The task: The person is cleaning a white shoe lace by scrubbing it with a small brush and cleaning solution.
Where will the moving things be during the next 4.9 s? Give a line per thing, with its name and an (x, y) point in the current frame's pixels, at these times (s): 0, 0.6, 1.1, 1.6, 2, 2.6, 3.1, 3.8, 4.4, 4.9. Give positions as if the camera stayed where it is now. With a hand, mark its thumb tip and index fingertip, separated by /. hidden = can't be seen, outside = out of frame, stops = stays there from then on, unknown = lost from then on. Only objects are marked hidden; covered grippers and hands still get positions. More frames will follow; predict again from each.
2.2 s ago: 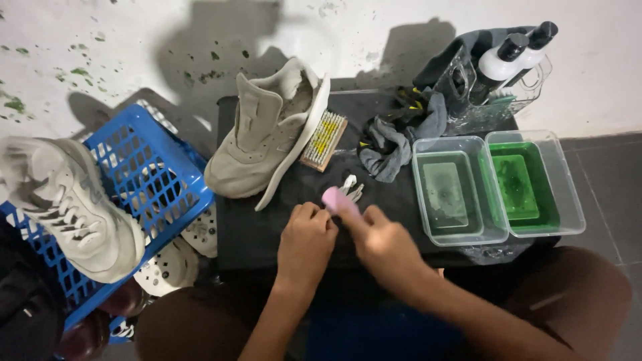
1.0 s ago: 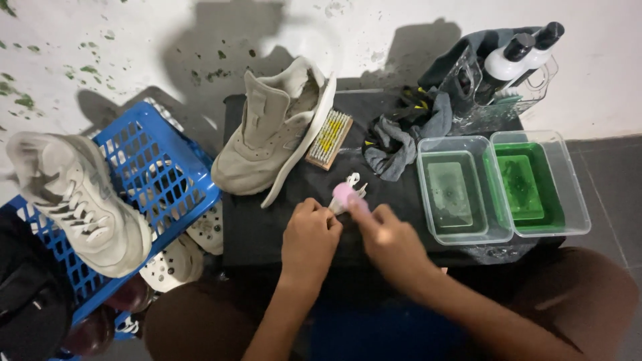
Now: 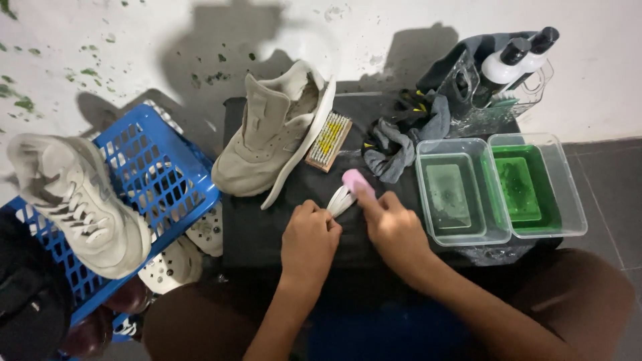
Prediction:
small pink scrub brush: (362, 190) (360, 194) (341, 205) (360, 190) (363, 181) (360, 190) (353, 189) (339, 212) (348, 196) (355, 197)
right hand: (366, 204)/(355, 187) (364, 207)/(356, 192) (355, 235)/(336, 204) (369, 202)/(357, 190) (361, 207)/(350, 187) (366, 200)/(353, 180) (352, 218)/(344, 204) (354, 228)/(338, 213) (350, 226)/(340, 213) (363, 210)/(356, 198)

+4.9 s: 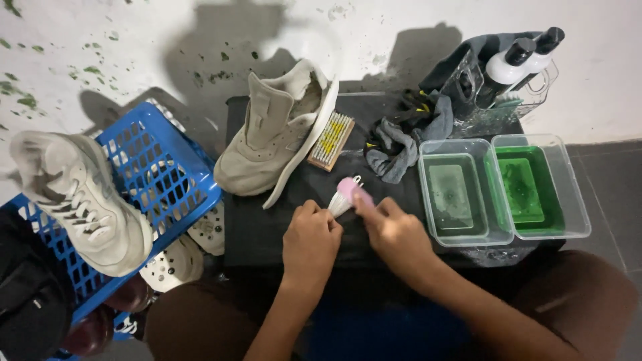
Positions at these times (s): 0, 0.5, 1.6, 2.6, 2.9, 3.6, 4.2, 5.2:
small pink scrub brush: (357, 197) (345, 211) (357, 198) (386, 169) (387, 169) (390, 166) (373, 180) (356, 185)
bundled white shoelace: (339, 205) (343, 200) (340, 203) (344, 199) (347, 194) (348, 198) (345, 196) (335, 192)
left hand: (332, 222)/(327, 234) (329, 222)/(326, 233) (330, 223)/(329, 231) (331, 224)/(330, 220) (332, 216)/(329, 207) (333, 222)/(333, 220) (341, 214)/(334, 202) (324, 210)/(324, 203)
right hand: (366, 210)/(358, 198) (357, 227)/(345, 217) (362, 212)/(355, 200) (383, 180)/(380, 163) (384, 179)/(380, 162) (387, 175)/(383, 160) (373, 195)/(369, 176) (355, 208)/(351, 196)

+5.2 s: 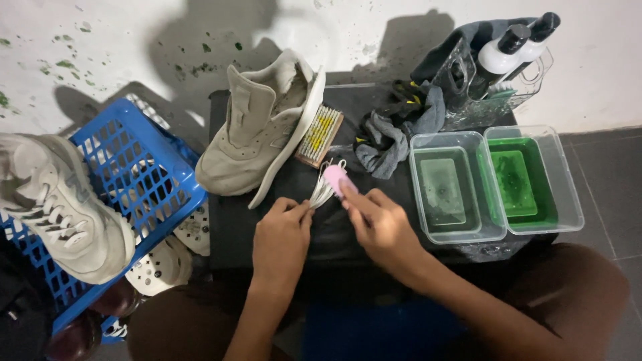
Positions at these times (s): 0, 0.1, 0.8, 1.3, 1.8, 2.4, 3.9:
small pink scrub brush: (343, 186) (330, 199) (336, 200) (321, 216) (339, 191) (349, 189) (328, 204)
left hand: (311, 212)/(311, 204) (312, 211)/(312, 207) (309, 229)/(311, 221) (308, 229)/(310, 224) (313, 222)/(308, 228) (313, 224)/(308, 228) (315, 228)/(306, 234)
right hand: (342, 210)/(338, 197) (334, 221)/(327, 216) (347, 217)/(337, 190) (332, 240)/(319, 220) (343, 218)/(333, 203) (349, 210)/(341, 197) (342, 216)/(334, 213)

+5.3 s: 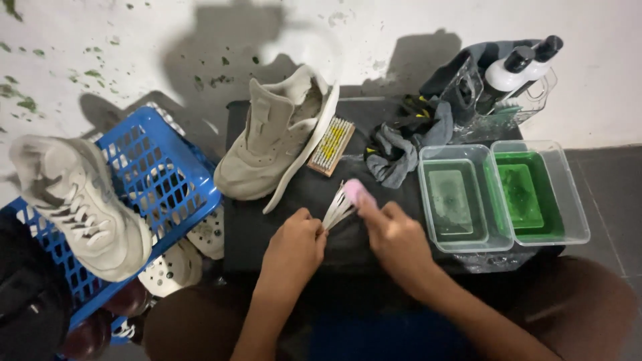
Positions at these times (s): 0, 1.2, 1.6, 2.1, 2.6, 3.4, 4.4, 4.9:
small pink scrub brush: (362, 198) (365, 187) (394, 181) (399, 180) (361, 208) (366, 200) (355, 210) (369, 195)
bundled white shoelace: (337, 210) (333, 201) (352, 195) (360, 207) (360, 197) (353, 208) (350, 210) (347, 212)
left hand: (327, 233)/(323, 233) (324, 226)/(320, 229) (364, 218)/(357, 219) (346, 204)/(354, 193) (348, 224)/(346, 218) (344, 223)/(338, 236) (335, 230)/(329, 243) (333, 230)/(330, 243)
right hand: (365, 212)/(362, 190) (367, 202)/(364, 188) (395, 195)/(391, 181) (396, 196)/(394, 183) (366, 232)/(357, 204) (367, 218)/(366, 210) (355, 240)/(349, 228) (366, 217)/(363, 205)

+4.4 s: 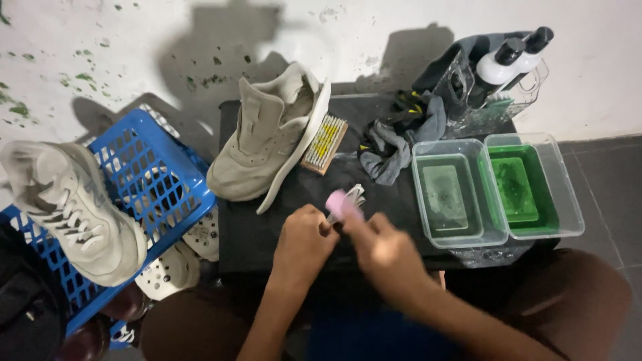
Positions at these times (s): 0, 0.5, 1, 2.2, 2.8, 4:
small pink scrub brush: (345, 210) (359, 195) (353, 204) (350, 201) (354, 198) (353, 195)
right hand: (345, 239)/(339, 228) (356, 217)/(353, 205) (362, 218)/(356, 193) (355, 219)/(353, 195) (358, 213)/(355, 192) (355, 211)/(352, 206)

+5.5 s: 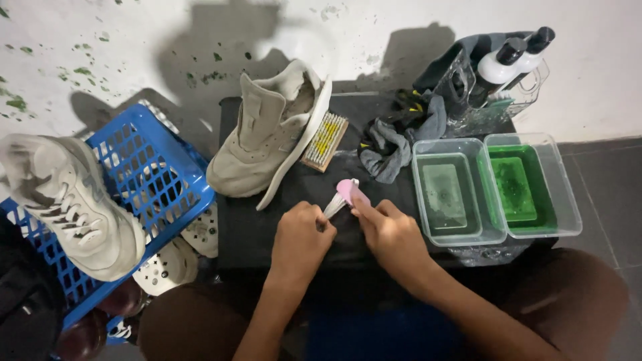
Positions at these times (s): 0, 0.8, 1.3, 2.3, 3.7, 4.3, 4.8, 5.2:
small pink scrub brush: (355, 197) (335, 214) (351, 195) (337, 215) (352, 190) (352, 189) (345, 200) (354, 188)
left hand: (321, 225)/(320, 233) (321, 222)/(323, 222) (327, 226)/(325, 221) (325, 229)/(324, 226) (317, 224)/(317, 228) stops
right hand: (356, 217)/(354, 211) (345, 236)/(334, 216) (352, 227)/(343, 202) (356, 234)/(341, 208) (346, 219)/(344, 212) (345, 218)/(346, 214) (350, 211)/(349, 202) (349, 215)/(346, 206)

